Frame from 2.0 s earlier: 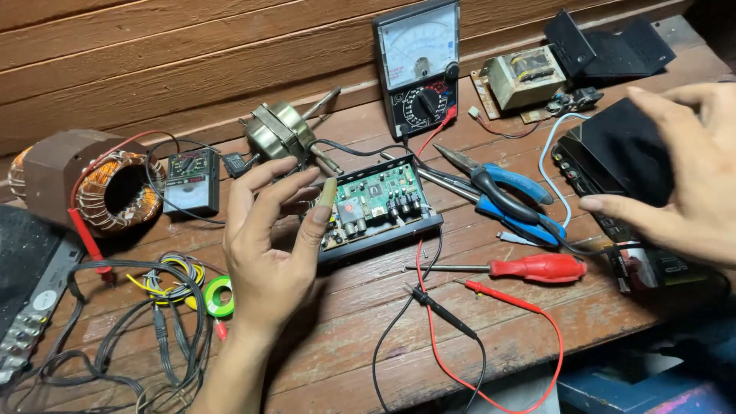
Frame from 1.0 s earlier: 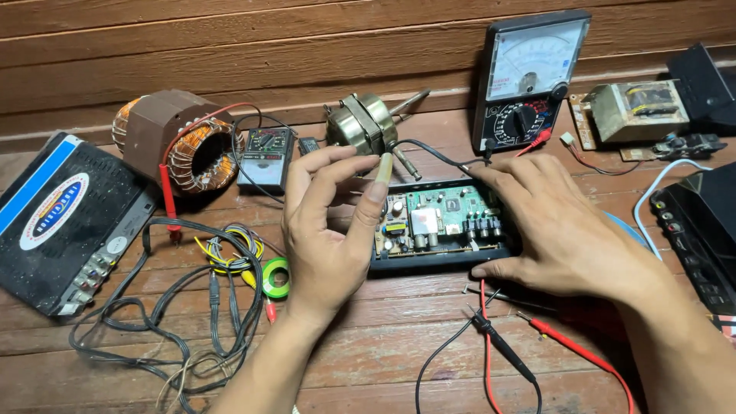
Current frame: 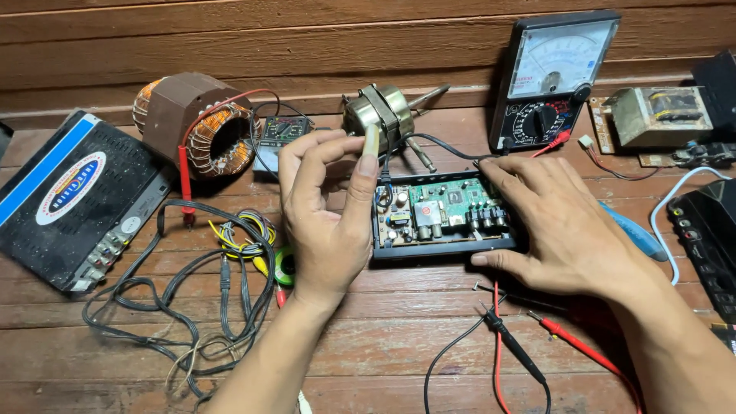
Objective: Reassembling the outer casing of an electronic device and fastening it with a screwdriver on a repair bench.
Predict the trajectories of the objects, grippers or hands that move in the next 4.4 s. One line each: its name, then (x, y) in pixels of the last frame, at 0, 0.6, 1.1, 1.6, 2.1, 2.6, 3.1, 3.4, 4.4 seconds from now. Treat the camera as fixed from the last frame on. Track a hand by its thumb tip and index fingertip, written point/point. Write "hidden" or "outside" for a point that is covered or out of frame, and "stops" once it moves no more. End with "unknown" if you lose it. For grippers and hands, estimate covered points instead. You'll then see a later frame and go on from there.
open black device chassis: (444, 217) (446, 218) (456, 221) (459, 229) (460, 230) (453, 233) (453, 238) (453, 226) (453, 226)
green circuit board: (455, 206) (455, 206) (455, 206) (473, 216) (476, 214) (481, 202) (488, 197) (479, 208) (487, 215)
left hand: (367, 159)/(363, 146) (371, 161)/(367, 147) (371, 162)/(369, 147) (436, 200)/(426, 189) (432, 198)/(426, 190) (436, 209)/(432, 180) (450, 220)/(449, 178) (411, 179)/(410, 154) (406, 177)/(397, 151)
right hand: (474, 262)/(482, 164) (472, 270)/(480, 165) (486, 275)/(491, 174) (522, 241)/(524, 190) (510, 238)/(513, 219) (511, 237)/(518, 219) (510, 235)/(520, 217) (507, 239)/(518, 218) (533, 207)/(543, 193)

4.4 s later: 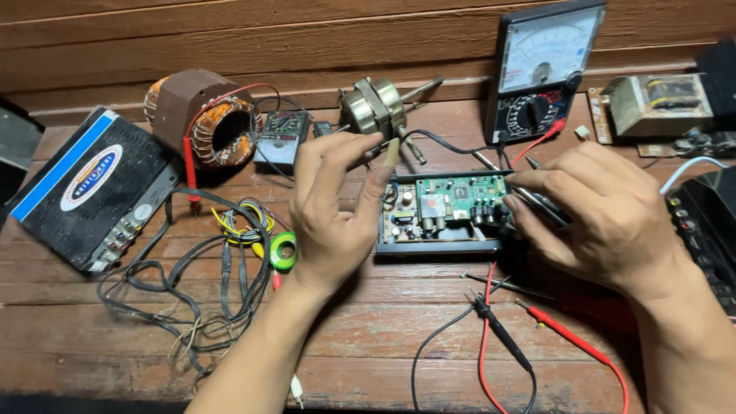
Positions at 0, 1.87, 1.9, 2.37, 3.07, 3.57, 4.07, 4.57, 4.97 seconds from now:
black receiver box with blue stripe: (99, 187) (99, 187) (99, 187) (170, 180) (367, 158) (480, 137) (547, 215) (574, 219) (538, 223)
right hand: (511, 195)/(521, 180) (549, 156)/(562, 159) (548, 156)/(561, 160) (541, 164)/(558, 170) (544, 232)/(509, 205) (590, 155)/(556, 150) (637, 110)/(577, 135) (609, 113)/(574, 150) (614, 115)/(567, 143)

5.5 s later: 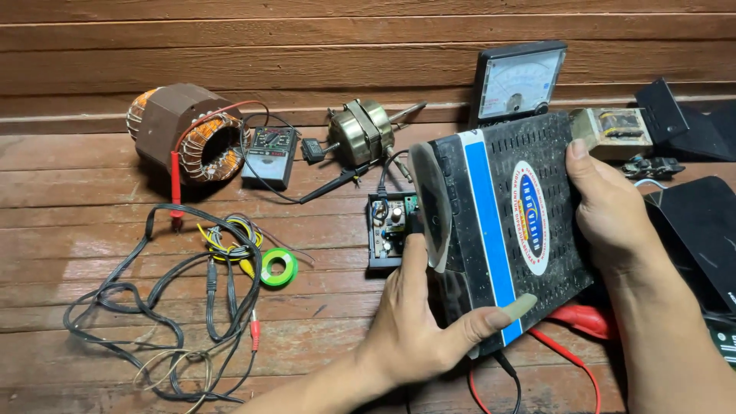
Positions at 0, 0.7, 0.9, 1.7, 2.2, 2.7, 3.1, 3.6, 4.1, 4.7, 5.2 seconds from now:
black receiver box with blue stripe: (506, 228) (504, 220) (504, 221) (472, 212) (453, 195) (440, 186) (434, 201) (432, 197) (429, 194) (455, 183) (458, 191)
left hand: (505, 316)/(444, 265) (492, 295)/(443, 244) (483, 279)/(445, 239) (400, 212)/(401, 180) (353, 174)/(394, 169) (344, 163)/(385, 164) (345, 160)/(381, 169) (349, 164)/(382, 164) (350, 162)/(375, 158) (359, 182)/(372, 150) (358, 185)/(372, 151)
right hand: (574, 141)/(531, 155) (577, 143)/(536, 147) (584, 147)/(550, 149) (647, 147)/(524, 159) outside/(544, 164) outside/(526, 169) (729, 310)/(516, 193) (717, 314)/(517, 186) (675, 306)/(513, 188) (532, 214)/(514, 152) (543, 188)/(502, 171)

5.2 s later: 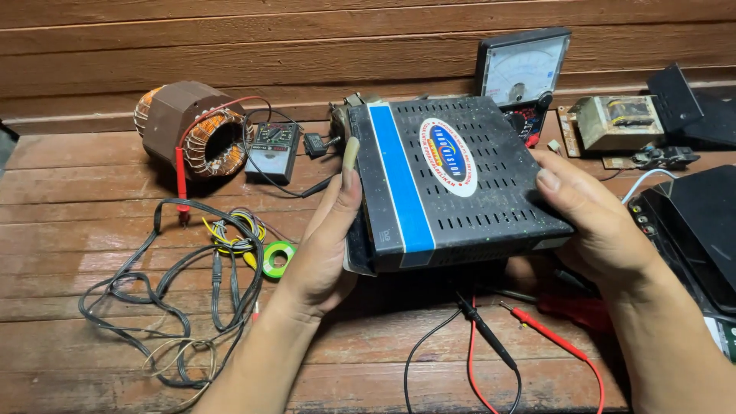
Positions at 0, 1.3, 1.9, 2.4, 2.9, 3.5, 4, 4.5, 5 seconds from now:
black receiver box with blue stripe: (454, 182) (465, 178) (488, 205) (486, 189) (473, 178) (443, 170) (463, 157) (468, 152) (469, 154)
left hand: (351, 175)/(368, 142) (379, 219)/(383, 161) (369, 219)/(393, 183) (356, 188)/(357, 153) (362, 190)/(361, 148) (379, 187)/(357, 141) (372, 190)/(359, 146) (370, 195)/(362, 156) (369, 191)/(362, 153)
right hand: (542, 177)/(502, 162) (561, 181)/(511, 141) (601, 165)/(540, 159) (615, 196)/(552, 159) (604, 203)/(537, 151) (593, 208)/(515, 162) (565, 205)/(506, 181) (543, 210)/(515, 185) (525, 218)/(510, 178)

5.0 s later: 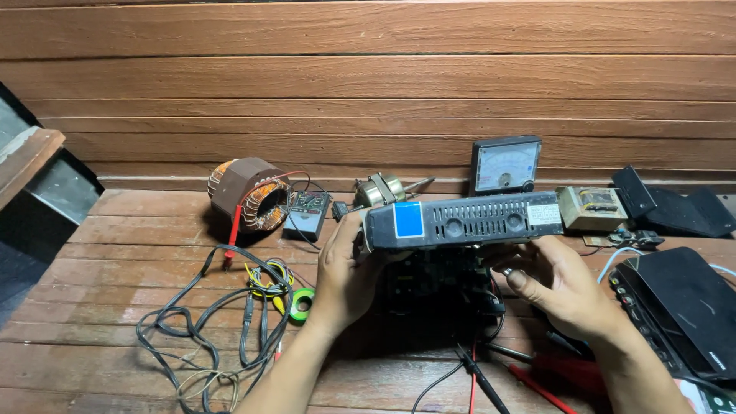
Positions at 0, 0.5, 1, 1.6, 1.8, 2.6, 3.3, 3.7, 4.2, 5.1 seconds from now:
black receiver box with blue stripe: (463, 221) (469, 221) (469, 220) (467, 243) (465, 248) (465, 253) (410, 195) (426, 199) (432, 207) (444, 222)
left hand: (388, 242)/(383, 215) (388, 248)/(385, 214) (385, 249)/(384, 217) (380, 260)/(402, 224) (382, 266)/(404, 228) (390, 264)/(408, 230) (375, 244)/(370, 223) (375, 239)/(389, 232) (370, 232)/(388, 220) (375, 219)/(387, 210)
right hand: (511, 275)/(499, 243) (502, 274)/(495, 248) (501, 269)/(501, 245) (490, 278)/(456, 254) (489, 281)/(461, 267) (492, 299)/(496, 274) (492, 271)/(501, 230) (475, 280)/(510, 225) (480, 282)/(519, 250) (521, 248)/(508, 231)

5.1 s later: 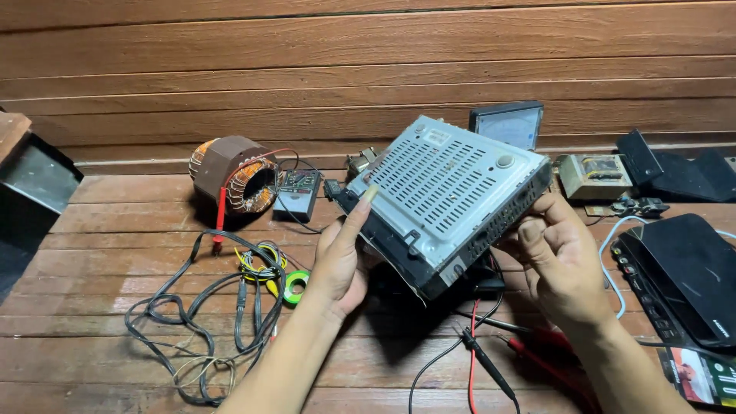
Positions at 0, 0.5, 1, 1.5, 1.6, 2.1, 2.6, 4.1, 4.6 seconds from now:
black receiver box with blue stripe: (443, 201) (442, 208) (439, 208) (436, 201) (439, 202) (430, 190) (429, 190) (452, 186) (460, 190)
left hand: (369, 201)/(382, 190) (368, 191)/(382, 198) (366, 193)/(379, 197) (371, 202)/(376, 187) (373, 203)/(375, 185) (370, 206)/(370, 179) (367, 206)/(368, 181) (375, 232)/(352, 198) (398, 233)/(377, 183)
right hand: (525, 227)/(511, 208) (511, 249)/(503, 216) (503, 258)/(499, 220) (471, 274)/(504, 209) (471, 272)/(506, 208) (481, 269)/(501, 206) (477, 271)/(499, 209) (491, 247)/(532, 183) (494, 251)/(529, 201)

